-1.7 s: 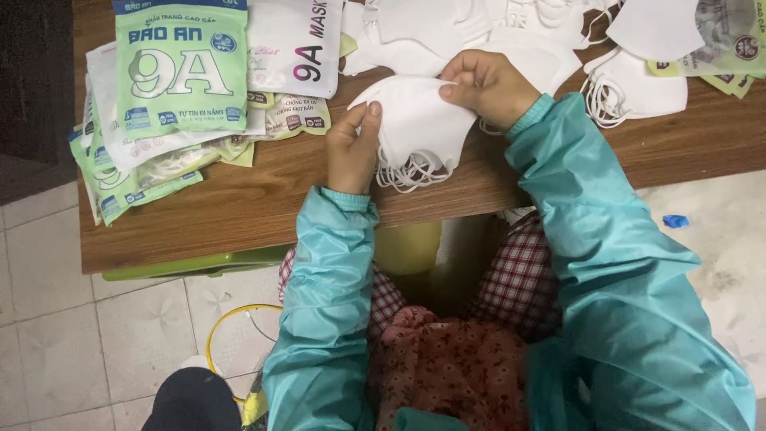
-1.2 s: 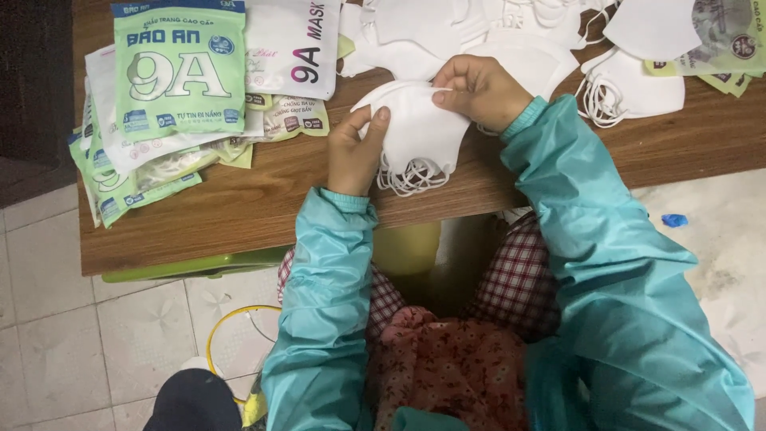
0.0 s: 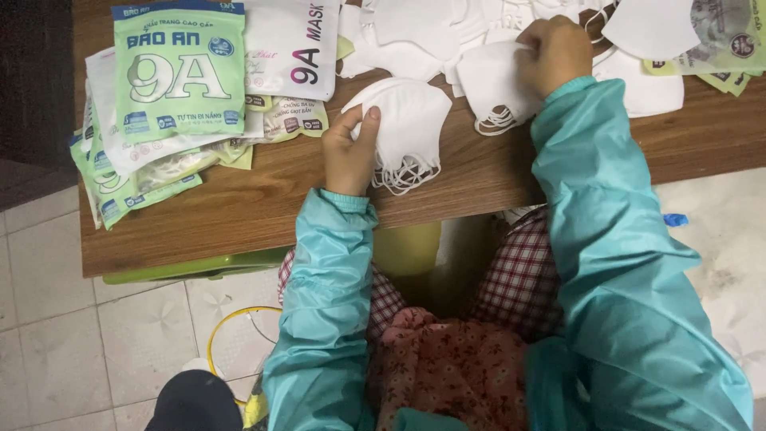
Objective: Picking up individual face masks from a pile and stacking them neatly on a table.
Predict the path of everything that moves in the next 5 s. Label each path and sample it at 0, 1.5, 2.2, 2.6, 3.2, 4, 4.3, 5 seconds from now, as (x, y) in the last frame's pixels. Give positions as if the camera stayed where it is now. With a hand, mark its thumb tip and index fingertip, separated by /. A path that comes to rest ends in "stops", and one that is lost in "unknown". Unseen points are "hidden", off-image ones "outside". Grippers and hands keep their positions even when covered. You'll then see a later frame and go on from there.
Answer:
stack of white face masks: (405, 127) (411, 130) (417, 123) (429, 114) (439, 116) (416, 117) (421, 111) (353, 69)
white folded face mask: (496, 79) (423, 121) hidden hidden hidden hidden hidden hidden
white folded face mask: hidden hidden (488, 72) (492, 63) (511, 57) (427, 105) (427, 105) hidden
left hand: (376, 111)/(378, 106) (383, 112)/(385, 103) (384, 99)/(388, 96) (401, 87)/(406, 85) (411, 85)/(411, 79) (388, 78)/(400, 76) (407, 89)/(404, 77) (316, 76)/(288, 48)
right hand: (527, 51)/(524, 39) (440, 93)/(439, 91) (505, 45)/(508, 36) (496, 76)/(512, 40) (518, 52)/(538, 26) (440, 104)/(448, 75) (432, 104)/(445, 75) (427, 104)/(441, 78)

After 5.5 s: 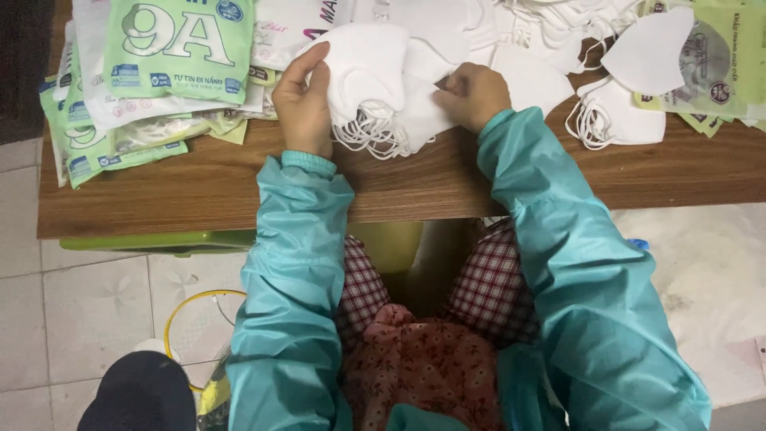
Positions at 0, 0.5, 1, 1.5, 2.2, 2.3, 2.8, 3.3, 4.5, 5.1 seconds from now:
stack of white face masks: (363, 74) (365, 72) (381, 86) (387, 96) (404, 115) (404, 115) (394, 96) (397, 103) (399, 106) (399, 99)
small bunch of white face masks: (419, 105) (435, 102) (485, 80) (491, 91) stops
white folded face mask: hidden hidden (486, 72) (460, 67) (419, 105) (418, 105) hidden hidden hidden hidden
white folded face mask: hidden hidden hidden hidden hidden hidden (478, 72) (480, 63) (417, 92) hidden
left hand: (325, 65)/(323, 46) (327, 66)/(325, 47) (349, 69)/(350, 54) (366, 71)/(369, 58) (390, 82)/(387, 70) (387, 82)/(386, 73) (364, 72)/(363, 64) (369, 76)/(370, 68) (371, 73)/(372, 68) (365, 71)/(365, 66)
right hand: (435, 95)/(449, 90) (444, 109)/(455, 73) (524, 55)/(522, 51) (484, 44)/(493, 40) (433, 76)/(438, 75) (431, 75)/(436, 74) (486, 82)/(510, 44) (506, 43)/(515, 37) (468, 68)/(472, 55) (483, 85)/(514, 40)

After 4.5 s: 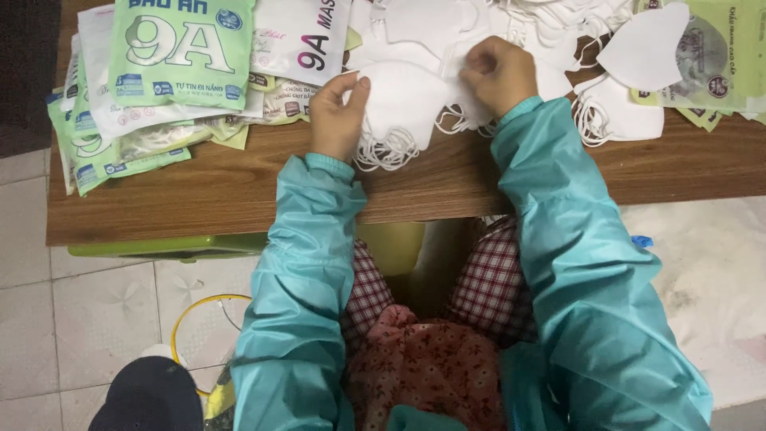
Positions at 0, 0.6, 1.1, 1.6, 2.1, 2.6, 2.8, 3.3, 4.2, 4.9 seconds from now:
stack of white face masks: (395, 113) (394, 106) (395, 104) (399, 117) (393, 101) (391, 121) (392, 109) (391, 110) (411, 123) (374, 103)
white folded face mask: hidden (474, 77) (477, 62) (419, 100) (398, 93) hidden hidden hidden hidden hidden
left hand: (366, 81)/(367, 75) (360, 79)/(360, 74) (360, 80)/(361, 75) (371, 83)/(373, 79) (364, 82)/(366, 80) (367, 87)/(364, 81) (350, 58)/(372, 80) (330, 59)/(375, 67) (353, 65)/(393, 72) (361, 70)/(393, 71)
right hand: (463, 73)/(467, 59) (478, 89)/(508, 43) (488, 73)/(499, 61) (431, 102)/(434, 77) (436, 76)/(431, 56) (405, 108)/(408, 94) (414, 125)/(411, 98) (410, 124)/(410, 100) (418, 94)/(429, 44) (414, 67)/(409, 41)

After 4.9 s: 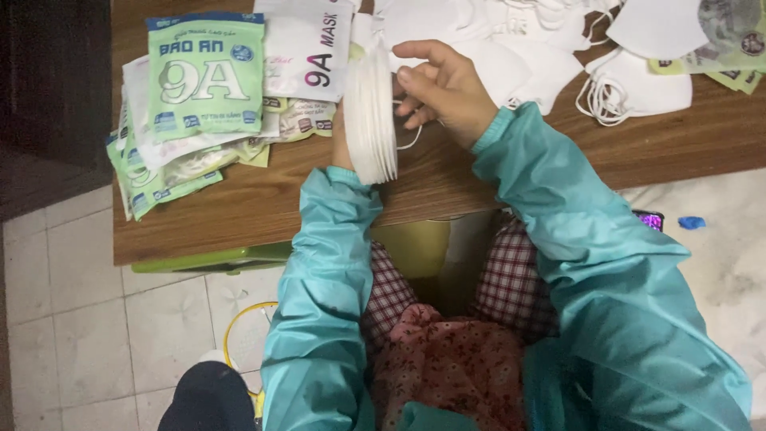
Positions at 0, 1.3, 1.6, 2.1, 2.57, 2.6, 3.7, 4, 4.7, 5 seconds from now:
stack of white face masks: (372, 115) (381, 118) (379, 118) (377, 116) (380, 116) (380, 116) (384, 117) (387, 116) (391, 118) (393, 120)
left hand: (356, 86)/(388, 81) (348, 78)/(372, 83) (351, 79)/(368, 78) (366, 89)/(366, 75) (365, 91)/(363, 77) (361, 87)/(364, 77) (346, 76)/(369, 86) stops
right hand: (399, 77)/(394, 53) (400, 85)/(400, 88) (402, 88)/(400, 86) (398, 105)/(395, 81) (407, 92)/(396, 71) (407, 87)/(395, 73) (400, 88)/(395, 72) (405, 91)/(399, 52) (405, 95)/(401, 49) (403, 85)/(396, 79)

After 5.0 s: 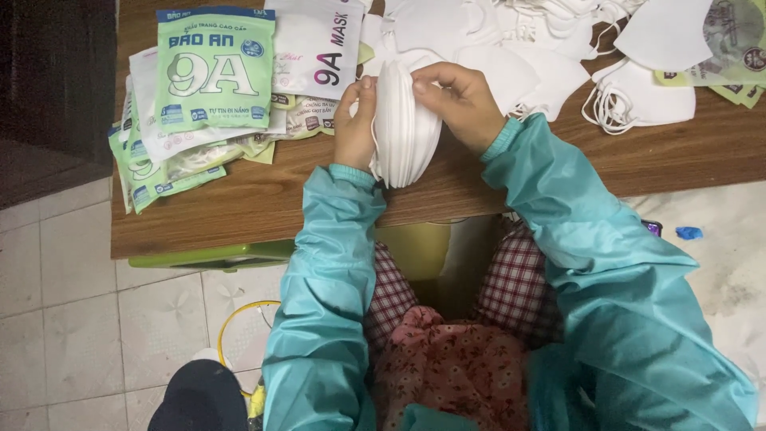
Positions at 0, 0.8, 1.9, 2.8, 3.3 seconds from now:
stack of white face masks: (403, 122) (404, 123) (403, 122) (406, 127) (417, 149)
left hand: (367, 78)/(383, 85) (367, 78)/(384, 86) (366, 77)/(384, 84) (370, 83)/(375, 84) (432, 130)/(417, 92)
right hand: (416, 88)/(409, 81) (414, 92)/(407, 78) (418, 89)/(408, 77) (418, 89)/(416, 49) (419, 148)/(411, 110)

